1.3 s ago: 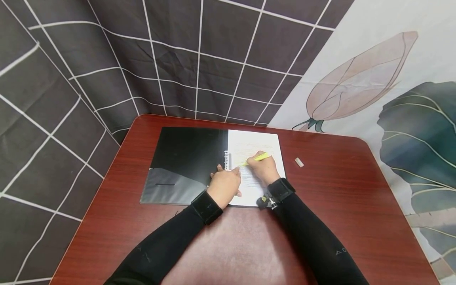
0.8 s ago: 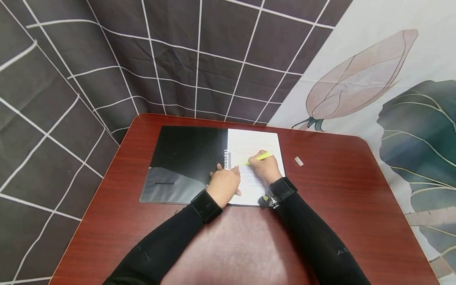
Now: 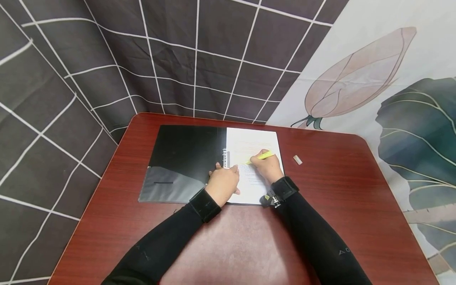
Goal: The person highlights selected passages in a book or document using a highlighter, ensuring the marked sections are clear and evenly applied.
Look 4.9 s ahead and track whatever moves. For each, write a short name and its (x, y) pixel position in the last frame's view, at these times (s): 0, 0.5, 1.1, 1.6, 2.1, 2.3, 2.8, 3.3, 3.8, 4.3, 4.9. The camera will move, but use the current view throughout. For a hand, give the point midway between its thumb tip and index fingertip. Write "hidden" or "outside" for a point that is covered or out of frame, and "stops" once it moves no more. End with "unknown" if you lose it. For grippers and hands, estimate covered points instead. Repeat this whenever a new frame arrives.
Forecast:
yellow highlighter: (263, 157) (265, 157) (268, 157) (270, 157) (273, 158) (274, 158) (276, 158) (279, 157) (280, 158) stops
right hand: (258, 162) (261, 162) (263, 163) (265, 162) (268, 162) (268, 163) (271, 163) (272, 162) (274, 162) stops

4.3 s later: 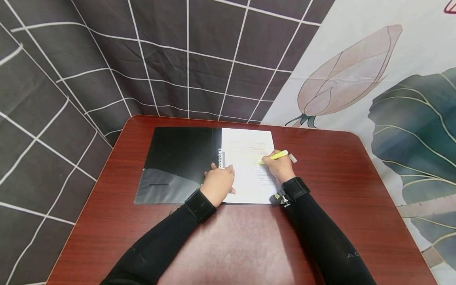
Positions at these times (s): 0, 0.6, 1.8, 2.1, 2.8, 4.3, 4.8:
yellow highlighter: (276, 157) (278, 156) (281, 156) (283, 156) (285, 156) (298, 162) (306, 168)
right hand: (270, 161) (272, 161) (276, 161) (277, 161) (279, 161) (292, 161) (301, 161)

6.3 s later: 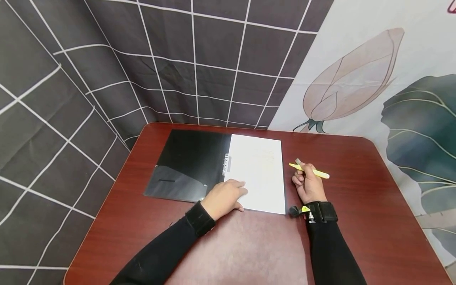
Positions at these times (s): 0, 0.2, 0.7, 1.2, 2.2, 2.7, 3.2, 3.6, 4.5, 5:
yellow highlighter: (310, 171) (310, 170) (310, 170) (310, 170) (310, 170) (310, 170) (310, 170) (310, 170) (300, 163) (256, 157)
left hand: (249, 201) (249, 199) (248, 196) (249, 194) (253, 195) (253, 194) (255, 192) (254, 193) (241, 191) (244, 190)
right hand: (308, 168) (308, 167) (308, 167) (308, 167) (308, 167) (308, 167) (308, 167) (308, 167) (292, 158) (252, 160)

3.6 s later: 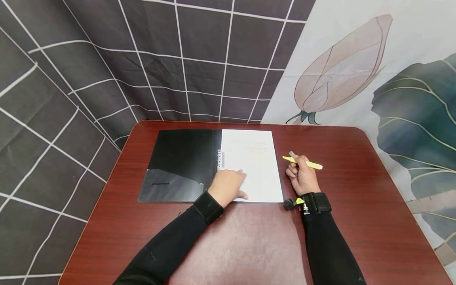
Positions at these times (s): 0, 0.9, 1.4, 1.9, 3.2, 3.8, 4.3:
yellow highlighter: (303, 163) (293, 156) (249, 152) (244, 152) (248, 153) stops
left hand: (248, 188) (236, 187) stops
right hand: (301, 160) (285, 151) (246, 156) (239, 157) (244, 158) (246, 158) (248, 158)

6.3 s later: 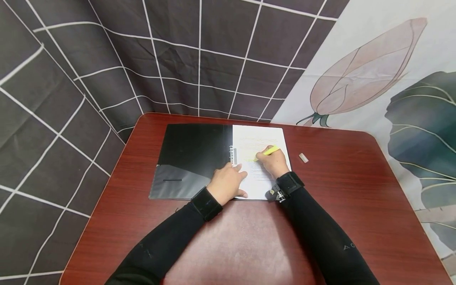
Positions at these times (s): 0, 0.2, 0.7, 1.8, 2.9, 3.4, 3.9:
yellow highlighter: (268, 153) (269, 153) (270, 153) (274, 153) (279, 153) stops
right hand: (264, 158) (265, 158) (267, 158) (269, 158) (273, 158) stops

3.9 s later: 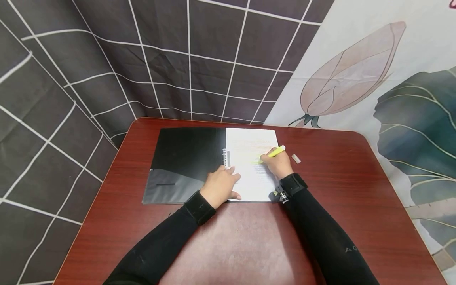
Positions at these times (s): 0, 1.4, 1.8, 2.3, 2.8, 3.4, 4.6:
yellow highlighter: (274, 154) (276, 154) (289, 150) (304, 166) (309, 169) (308, 169) (303, 166)
left hand: (243, 189) (243, 189) (242, 189) (239, 191) (260, 199) (263, 195) (262, 175)
right hand: (269, 159) (270, 160) (280, 155) (298, 158) (305, 164) (304, 164) (300, 155)

